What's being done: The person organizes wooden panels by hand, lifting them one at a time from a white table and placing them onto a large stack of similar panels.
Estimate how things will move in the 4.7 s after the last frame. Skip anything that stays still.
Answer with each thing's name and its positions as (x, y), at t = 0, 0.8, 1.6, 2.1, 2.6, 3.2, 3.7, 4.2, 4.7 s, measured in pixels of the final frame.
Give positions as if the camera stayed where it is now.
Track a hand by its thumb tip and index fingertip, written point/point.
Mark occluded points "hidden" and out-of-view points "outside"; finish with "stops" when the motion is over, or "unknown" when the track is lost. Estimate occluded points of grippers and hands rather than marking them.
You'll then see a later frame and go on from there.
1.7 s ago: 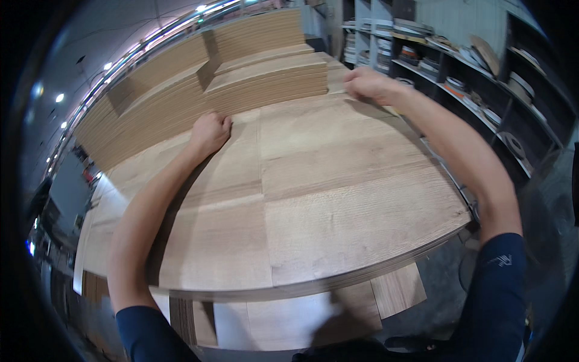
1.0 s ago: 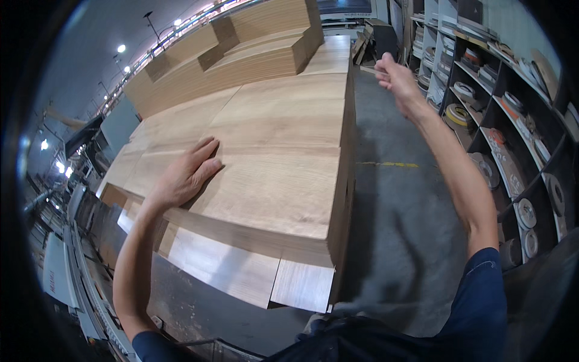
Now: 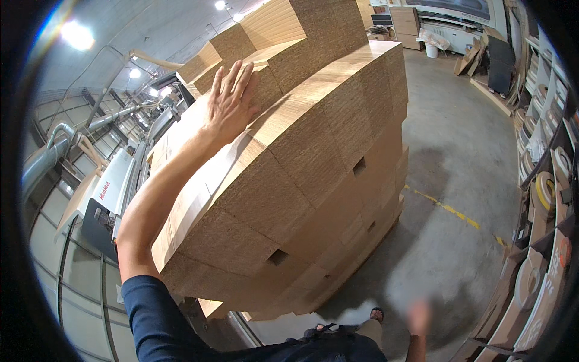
left hand: (259, 107)/(257, 70) (218, 129)/(213, 87) outside outside (174, 328)/(177, 331) (168, 327)/(170, 327) (157, 311)/(159, 313) (155, 293)/(151, 301) (152, 299)/(148, 308)
right hand: (424, 301)/(415, 303) (404, 270)/(395, 275) (298, 321)/(304, 326) (229, 355)/(235, 356) (188, 301)/(190, 303) (141, 275)/(146, 277) (140, 278)/(142, 281) (151, 283)/(154, 283) (140, 277)/(141, 274)

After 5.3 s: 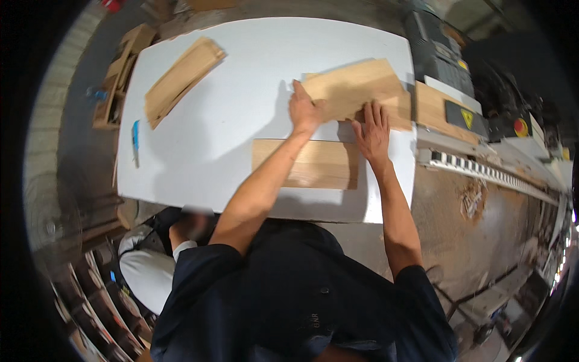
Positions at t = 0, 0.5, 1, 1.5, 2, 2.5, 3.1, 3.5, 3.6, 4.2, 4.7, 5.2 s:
stack of oak-coloured panels: (306, 165) (306, 165) (307, 165) (313, 163) (313, 163) (313, 163) (313, 163) (313, 163) (313, 163) (313, 163) (313, 163) (320, 159)
oak-coloured wooden panel: (353, 91) (341, 123) (308, 163) (309, 164) hidden hidden hidden hidden hidden hidden hidden hidden
oak-coloured wooden panel: hidden hidden (365, 104) (360, 102) (314, 158) (323, 159) hidden hidden hidden hidden hidden hidden
oak-coloured wooden panel: hidden hidden hidden hidden (347, 105) (347, 105) (315, 149) (323, 156) hidden hidden hidden hidden
oak-coloured wooden panel: hidden hidden hidden hidden hidden hidden (420, 108) (377, 104) (358, 118) (320, 160) hidden hidden
oak-coloured wooden panel: hidden hidden hidden hidden (397, 111) (397, 111) (397, 111) (397, 111) (397, 111) (350, 101) (321, 148) (327, 158)
oak-coloured wooden panel: hidden hidden hidden hidden hidden hidden hidden hidden hidden hidden (443, 116) (431, 116)
left hand: (319, 99)/(296, 84) (290, 127)/(290, 115) (287, 161)/(271, 138) (329, 118)/(311, 95) (282, 181)/(271, 160) (300, 145)/(282, 118) (284, 169)/(264, 143) (308, 149)/(294, 118) (315, 146)/(305, 112) (320, 108)/(305, 92) (292, 166)/(270, 135) (343, 148)/(337, 128)
right hand: (359, 121)/(371, 105) (324, 141)/(333, 117) (333, 157)/(347, 133) (397, 125)/(400, 133) (338, 176)/(350, 155) (387, 137)/(408, 129) (368, 168)/(376, 165) (383, 117)/(382, 113) (366, 133)/(365, 131) (392, 131)/(395, 131) (373, 170)/(380, 168) (406, 124)/(402, 124)

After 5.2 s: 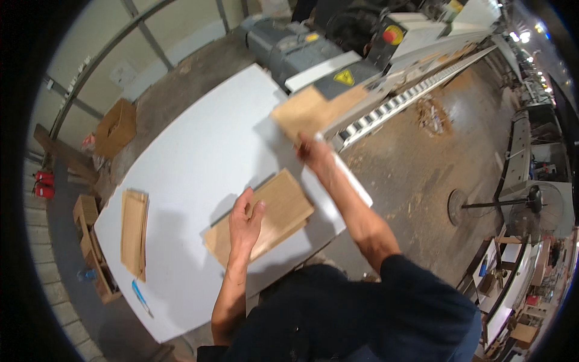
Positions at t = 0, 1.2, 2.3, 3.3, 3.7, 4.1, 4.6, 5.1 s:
stack of oak-coloured panels: (262, 219) (255, 226) (253, 214) (259, 221) (296, 299) (283, 359) outside hidden
oak-coloured wooden panel: (312, 110) (252, 231) hidden hidden hidden hidden hidden hidden
left hand: (263, 203)/(250, 190) (226, 244)/(225, 243) (231, 250)/(210, 234) (224, 255)/(210, 233) (250, 295)/(263, 267) (275, 347)/(299, 340) outside unknown
right hand: (304, 133)/(302, 135) (283, 199)/(286, 192) (290, 216)/(291, 167) (303, 231)/(305, 191) (312, 342)/(337, 325) outside outside unknown

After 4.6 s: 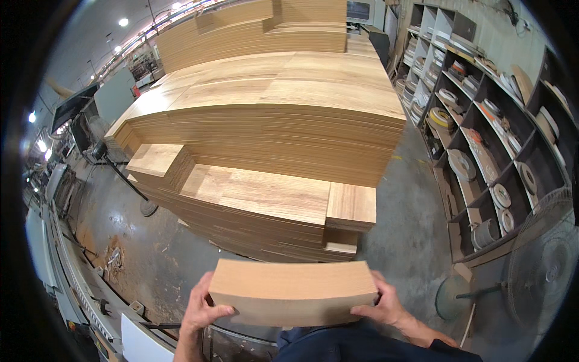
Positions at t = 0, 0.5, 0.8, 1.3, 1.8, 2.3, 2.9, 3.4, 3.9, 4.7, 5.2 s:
stack of oak-coloured panels: (293, 291) (383, 185) (411, 54) (388, 6) (334, 19) (325, 24) (322, 26) (319, 18) (312, 21) (324, 19) (307, 23)
left hand: (236, 311)/(229, 278) (372, 165)/(340, 144) (428, 12)/(398, 18) outside outside (304, 4)/(300, 7) (304, 2)/(283, 19) outside/(283, 12) (284, 1)/(274, 14) outside/(285, 10) outside/(276, 13)
right hand: (352, 310)/(357, 275) (481, 202)/(467, 181) (492, 86)/(478, 81) (436, 11)/(427, 10) (381, 12)/(372, 18) (374, 12)/(364, 20) (378, 24)/(371, 9) (357, 20)/(348, 3) (346, 21)/(340, 2) (344, 16)/outside (351, 12)/outside

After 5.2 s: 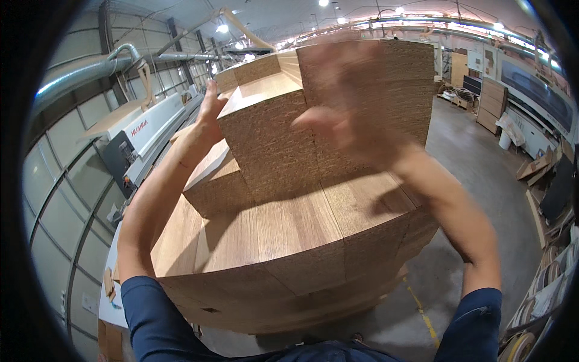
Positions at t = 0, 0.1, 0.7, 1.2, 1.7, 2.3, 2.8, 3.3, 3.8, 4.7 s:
stack of oak-coloured panels: (264, 118) (275, 115) (270, 111) (279, 107) (291, 104) (291, 104) (291, 104) (291, 104) (291, 104) hidden
left hand: (213, 75)/(245, 89) (214, 75)/(245, 95) (220, 77)/(253, 83) (214, 86)/(238, 104) (174, 145)/(210, 162) (175, 140)/(194, 147) (204, 86)/(225, 101) (228, 70)/(237, 83) (121, 146)/(133, 147) (173, 318)/(177, 318)
right hand: (311, 107)/(327, 38) (412, 50)/(442, 26) (448, 46)/(430, 46) (454, 60)/(427, 61) (451, 95)/(423, 97) (469, 104)/(442, 107) (459, 101)/(450, 107) (454, 108)/(438, 114) (355, 288)/(380, 247) (153, 321)/(153, 314)

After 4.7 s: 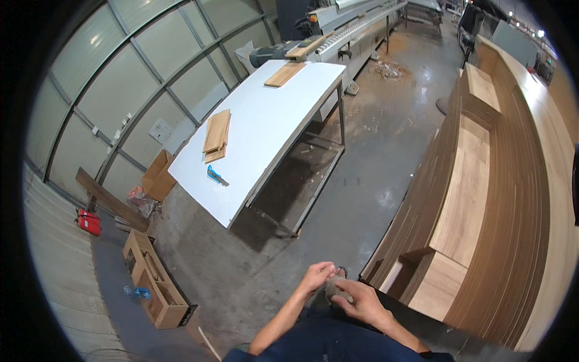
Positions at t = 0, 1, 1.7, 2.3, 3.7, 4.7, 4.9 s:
left hand: (331, 267)/(334, 265) (289, 96)/(283, 95) (282, 89)/(268, 83) (289, 86)/(274, 86) (280, 87)/(268, 93) (263, 108)/(264, 111) (261, 108)/(261, 112)
right hand: (335, 301)/(337, 285) (343, 92)/(347, 91) (307, 70)/(309, 68) (310, 70)/(309, 69) (303, 67)/(304, 66) (300, 76)/(298, 71) (300, 75)/(298, 70)

